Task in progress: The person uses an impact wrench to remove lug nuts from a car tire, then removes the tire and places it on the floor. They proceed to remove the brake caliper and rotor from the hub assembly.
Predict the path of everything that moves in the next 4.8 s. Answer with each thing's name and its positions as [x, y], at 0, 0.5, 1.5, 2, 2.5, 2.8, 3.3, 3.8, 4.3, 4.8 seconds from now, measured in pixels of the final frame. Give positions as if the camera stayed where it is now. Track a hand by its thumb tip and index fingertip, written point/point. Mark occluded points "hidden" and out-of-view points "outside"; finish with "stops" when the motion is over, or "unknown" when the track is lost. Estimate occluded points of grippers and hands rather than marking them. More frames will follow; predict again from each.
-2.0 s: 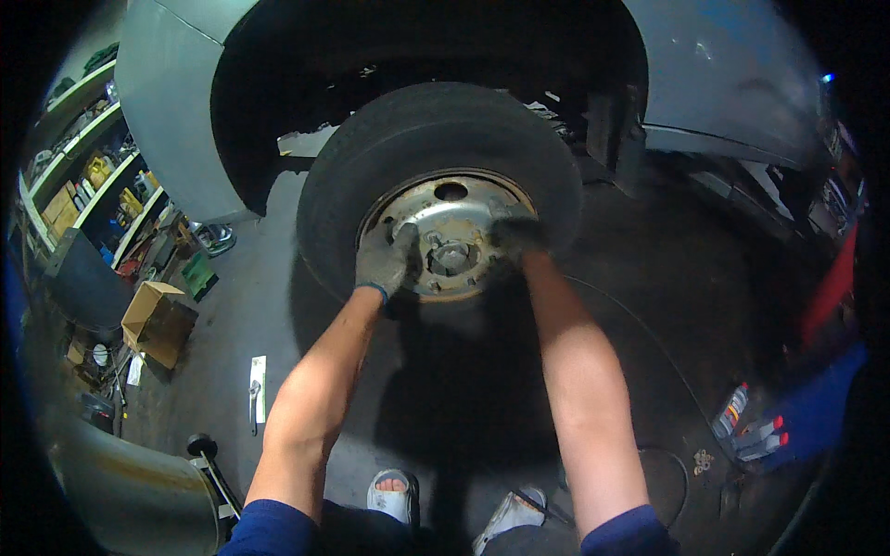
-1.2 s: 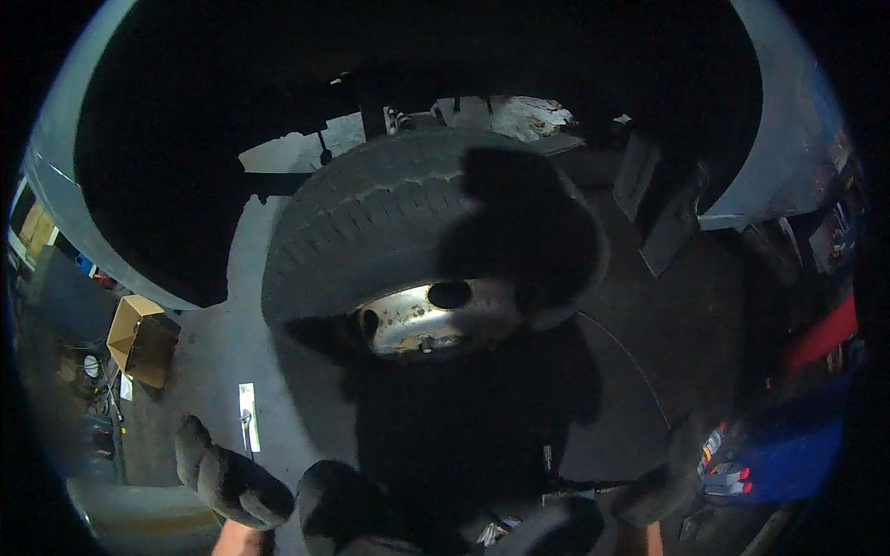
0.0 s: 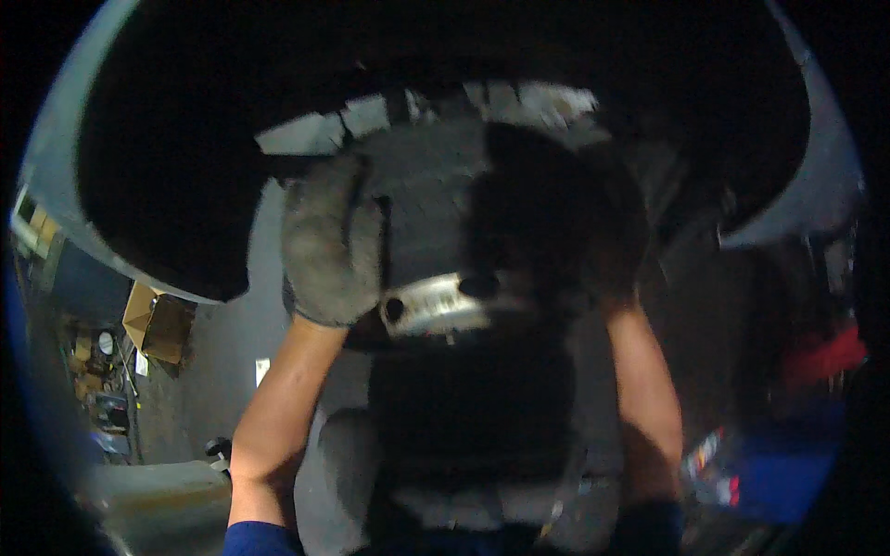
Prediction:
black tire on steel rim: [452, 236] [453, 272] [453, 272] [455, 248] [433, 270] stops
left hand: [369, 254]/[342, 202] [179, 416]/[141, 338] [277, 165]/[286, 124] [360, 192]/[360, 152] [306, 549]/[300, 525] outside outside outside outside outside
right hand: [600, 253]/[607, 215] [680, 441]/[723, 401] [676, 261]/[681, 235] [609, 400]/[607, 387] outside unknown

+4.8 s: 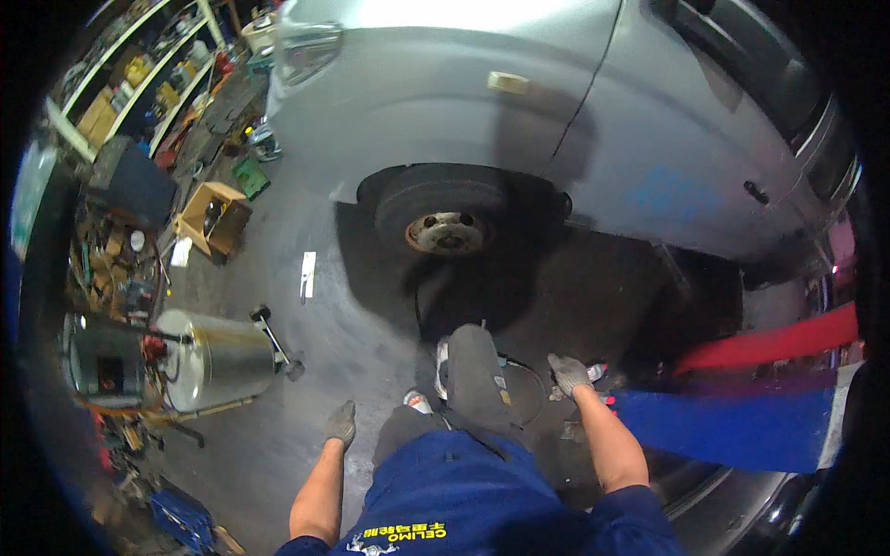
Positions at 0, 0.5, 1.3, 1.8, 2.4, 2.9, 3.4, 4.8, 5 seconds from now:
black tire on steel rim: [444, 217] [444, 219] [442, 217] [446, 273] [434, 335] [437, 338] [393, 341] [340, 447] [327, 464]
left hand: [350, 405]/[349, 407] [456, 187]/[458, 177] [455, 186]/[461, 179] [477, 271]/[483, 256] [457, 312]/[460, 298] [428, 310]/[432, 303] [354, 299]/[355, 308] [401, 522]/[403, 520] [434, 528]/[439, 526]
right hand: [554, 368]/[556, 362] [458, 242]/[474, 228] [460, 235]/[452, 232] [463, 289]/[466, 284] [448, 366]/[455, 349] [429, 365]/[440, 351] [448, 326]/[442, 336] [330, 470]/[341, 452] [323, 493]/[323, 476]

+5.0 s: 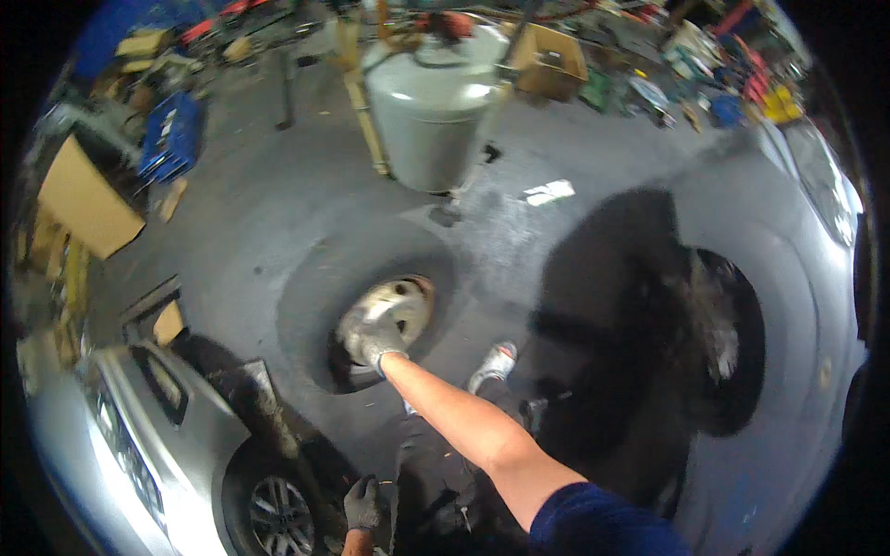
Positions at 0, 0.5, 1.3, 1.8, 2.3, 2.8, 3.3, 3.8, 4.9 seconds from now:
black tire on steel rim: [370, 306] [426, 220] stops
left hand: [369, 482]/[371, 481] [359, 418]/[355, 419] [578, 373]/[557, 368] [568, 352]/[554, 354] [574, 386]/[562, 383] [608, 360]/[600, 352] [637, 315]/[635, 314] [639, 321]/[636, 319] [633, 317]/[632, 318]
right hand: [343, 329]/[363, 315] [512, 379]/[505, 383] [583, 414]/[579, 411] [571, 391]/[555, 389] [587, 418]/[580, 416] [569, 386]/[565, 381] [604, 364]/[607, 360] [645, 357]/[645, 355] [646, 350]/[648, 347]

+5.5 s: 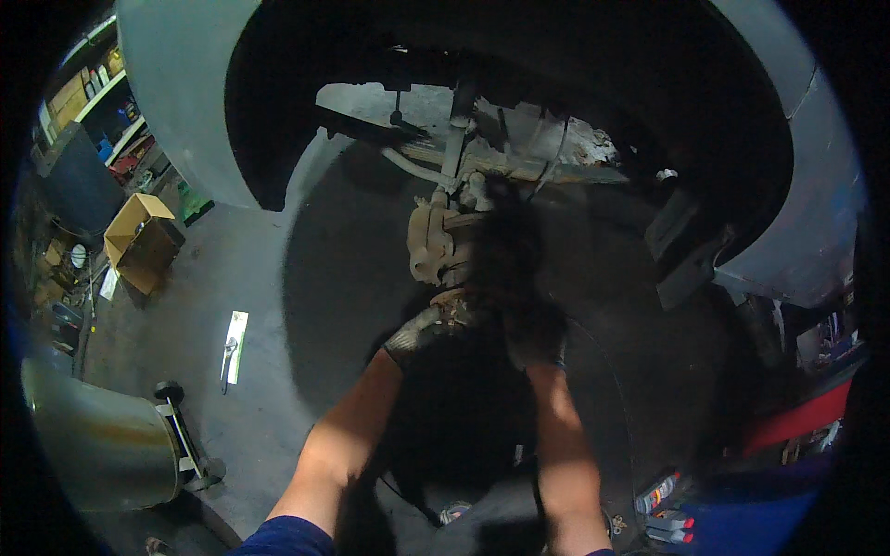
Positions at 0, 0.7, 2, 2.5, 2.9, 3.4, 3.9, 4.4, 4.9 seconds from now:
left hand: [445, 311]/[463, 303] [485, 314]/[465, 303] [451, 374]/[447, 366] [412, 310]/[419, 313] [405, 340]/[411, 332] [494, 347]/[491, 322] [462, 334]/[460, 320] [418, 323]/[422, 308] [420, 313]/[429, 302]
right hand: [502, 314]/[508, 301] [509, 321]/[488, 309] [458, 342]/[466, 324] [495, 329]/[498, 301] [486, 264]/[496, 243] [461, 182]/[482, 179] [464, 185]/[480, 182] [457, 191]/[470, 190] [491, 202]/[500, 204]

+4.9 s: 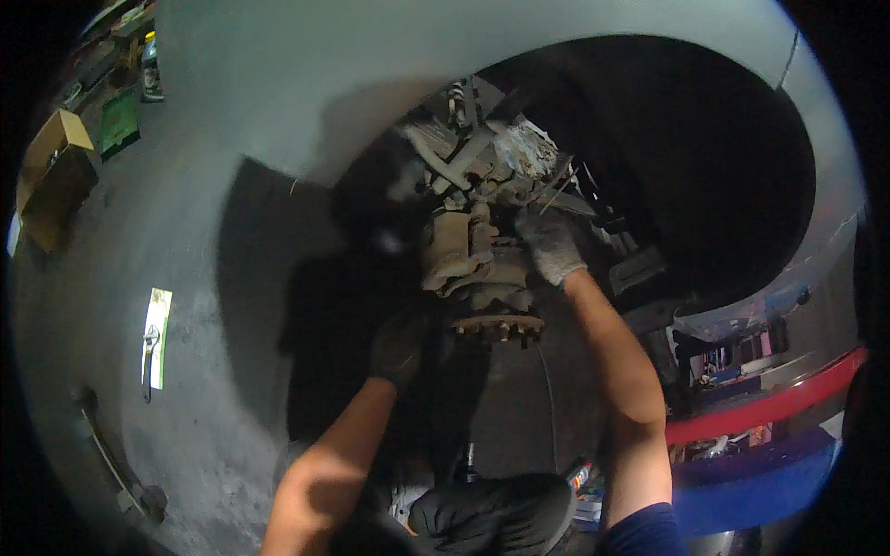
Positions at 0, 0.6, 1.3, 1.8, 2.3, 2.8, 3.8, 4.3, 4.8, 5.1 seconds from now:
rusty wheel hub with brake rotor: [498, 303] [498, 303] [498, 303] [498, 303] [498, 303] [498, 303] [491, 283] [483, 290] stops
left hand: [420, 325]/[425, 311] [415, 334]/[421, 313] [406, 324]/[409, 310] [386, 319]/[389, 310] [354, 301]/[356, 288] [461, 191]/[467, 169] [434, 187]/[441, 168] [440, 185]/[444, 169] [444, 191]/[457, 176] [440, 192]/[450, 175]
right hand: [520, 225]/[518, 225] [504, 223]/[495, 212] [489, 209]/[489, 202] [493, 196]/[498, 189] [548, 278]/[549, 268] [532, 281]/[536, 263] [540, 285]/[536, 270] [534, 286]/[535, 284] [497, 266]/[494, 256] [494, 261]/[498, 244]

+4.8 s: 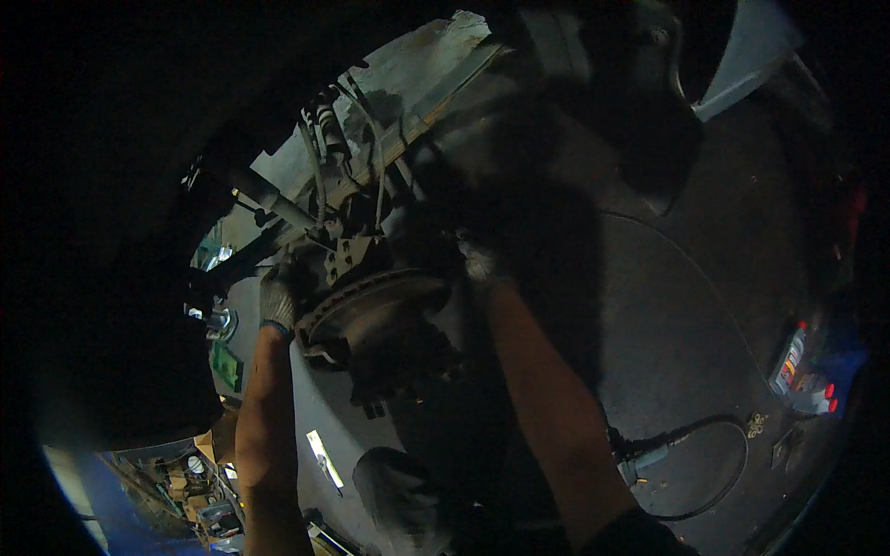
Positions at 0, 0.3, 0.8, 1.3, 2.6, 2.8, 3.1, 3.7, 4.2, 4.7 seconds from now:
left hand: [311, 281]/[307, 257] [311, 283]/[305, 262] [304, 282]/[300, 269] [300, 285]/[290, 264] [309, 282]/[302, 267] [312, 276]/[306, 263] [306, 267]/[303, 257] [313, 256]/[310, 245] [381, 395]/[377, 384] [427, 422]/[421, 401]
right hand: [455, 239]/[454, 224] [441, 245]/[432, 220] [445, 243]/[430, 223] [445, 249]/[423, 221] [452, 242]/[445, 218] [451, 239]/[449, 215] [475, 258]/[476, 233] [415, 362]/[422, 322] [412, 372]/[409, 333] [423, 354]/[414, 331]

